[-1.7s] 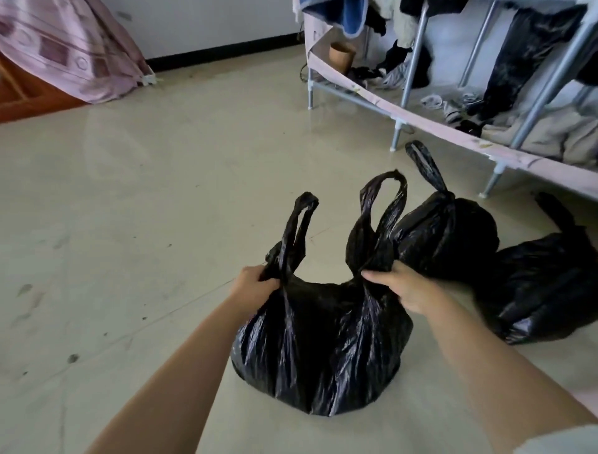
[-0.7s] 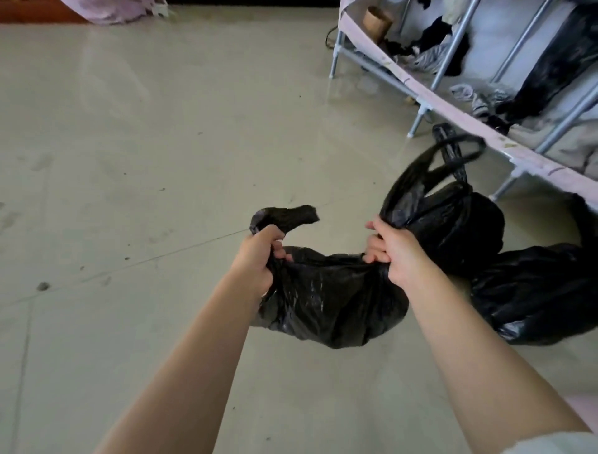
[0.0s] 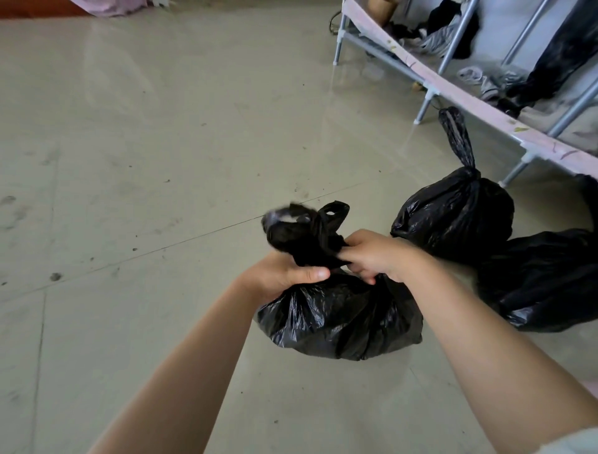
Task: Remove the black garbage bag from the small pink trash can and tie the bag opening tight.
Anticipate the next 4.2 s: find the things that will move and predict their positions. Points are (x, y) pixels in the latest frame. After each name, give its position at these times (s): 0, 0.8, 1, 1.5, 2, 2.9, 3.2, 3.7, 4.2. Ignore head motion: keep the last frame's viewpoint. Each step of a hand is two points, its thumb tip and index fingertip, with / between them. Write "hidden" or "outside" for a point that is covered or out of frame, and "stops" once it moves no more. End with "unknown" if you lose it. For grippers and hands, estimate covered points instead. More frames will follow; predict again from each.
black garbage bag: (340, 314) (347, 321) (340, 316) (341, 307) (337, 308) (340, 305) (335, 308) (313, 320) (324, 314)
left hand: (334, 276)/(340, 251) (288, 215)/(313, 246) (325, 263)/(321, 268) (299, 233)/(301, 224) (291, 243)/(290, 239) (288, 213)/(302, 230) (240, 216)/(246, 236) (226, 262)/(228, 270) (272, 288)/(268, 273)
right hand: (333, 254)/(342, 264) (329, 279)/(343, 290) (353, 261)/(355, 265) (338, 239)/(328, 239) (358, 220)/(346, 229) (391, 172)/(384, 193) (379, 202)/(393, 224) (374, 259)/(398, 275) (376, 285)/(374, 298)

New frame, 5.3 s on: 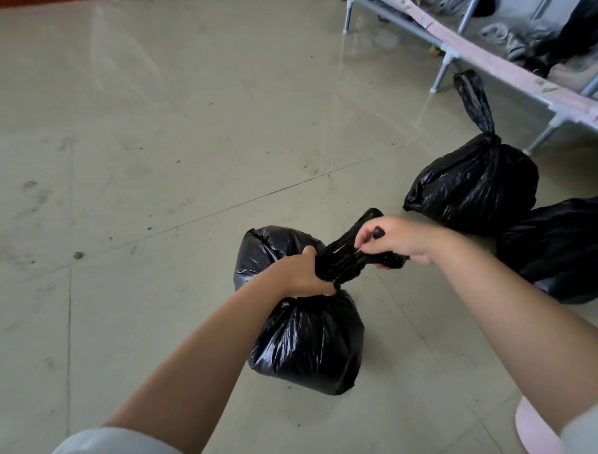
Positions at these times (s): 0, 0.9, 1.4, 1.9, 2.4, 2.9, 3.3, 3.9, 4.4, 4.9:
black garbage bag: (304, 318) (303, 328) (324, 226) (327, 254) (339, 282) (325, 304) (338, 310) (336, 335) (338, 338) (330, 327)
left hand: (334, 287)/(313, 263) (301, 240)/(306, 253) (276, 214)/(284, 214) (307, 237)/(302, 229) (317, 275)/(303, 261) (287, 223)/(290, 221) (313, 245)/(318, 239) (319, 266)/(316, 263) (326, 275)/(316, 271) (285, 224)/(305, 240)
right hand: (360, 250)/(358, 249) (350, 254)/(357, 255) (307, 243)/(330, 264) (331, 267)/(346, 290) (361, 240)/(327, 213) (334, 243)/(313, 249) (350, 257)/(331, 261) (358, 298)/(350, 299) (344, 267)/(320, 259) (346, 258)/(348, 264)

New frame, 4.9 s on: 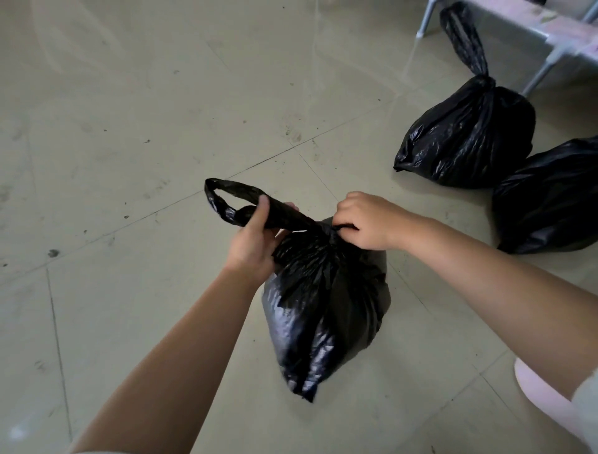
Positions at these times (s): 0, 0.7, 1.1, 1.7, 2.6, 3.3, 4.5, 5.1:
black garbage bag: (324, 300) (316, 297) (331, 291) (442, 166) (427, 123) (436, 105) hidden outside
knotted black garbage bag with upright loop: (467, 135) (467, 135) (467, 135) (467, 135) (467, 135) (477, 88) hidden outside
knotted black garbage bag: (548, 198) (548, 198) (548, 198) outside outside outside hidden outside
left hand: (266, 195)/(288, 210) (270, 220)/(273, 238) (308, 171)/(305, 173) (472, 36)/(479, 36) (460, 4)/(449, 15) (468, 15)/(453, 31) unknown
right hand: (335, 226)/(338, 232) (343, 258)/(354, 261) (381, 235)/(377, 233) outside (518, 15)/(513, 22) (530, 19)/(541, 11) unknown

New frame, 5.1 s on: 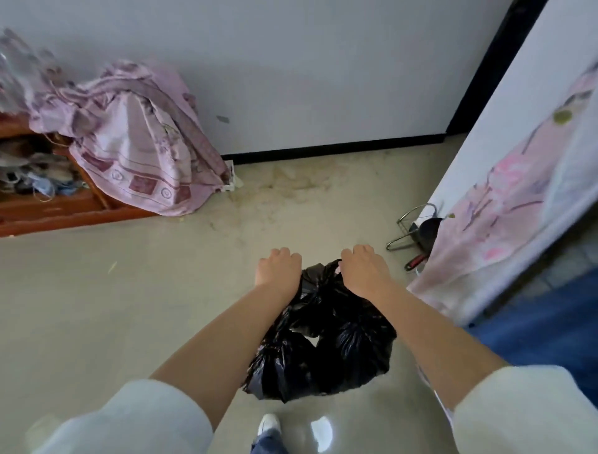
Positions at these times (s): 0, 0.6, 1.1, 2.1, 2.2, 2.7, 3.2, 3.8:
black garbage bag: (280, 365) (328, 155) (363, 97) (428, 87) (431, 89) (431, 100) (424, 121) (428, 112)
knotted black garbage bag with upright loop: (316, 295) (349, 133) (380, 84) (442, 80) (444, 80) (443, 98) (434, 115) (435, 111)
knotted black garbage bag: (355, 348) (371, 133) (394, 81) (450, 87) (451, 88) (448, 107) (441, 125) (451, 112)
left hand: (290, 268)/(290, 259) (340, 109)/(336, 112) (375, 67)/(373, 68) (428, 79)/(427, 82) (431, 81)/(429, 85) (434, 100)/(431, 102) (426, 120)/(423, 123) (434, 111)/(431, 114)
right hand: (341, 260)/(347, 257) (361, 106)/(364, 111) (392, 64)/(394, 69) (451, 81)/(453, 84) (454, 83)/(457, 85) (450, 105)/(447, 109) (444, 122)/(438, 125) (452, 110)/(449, 113)

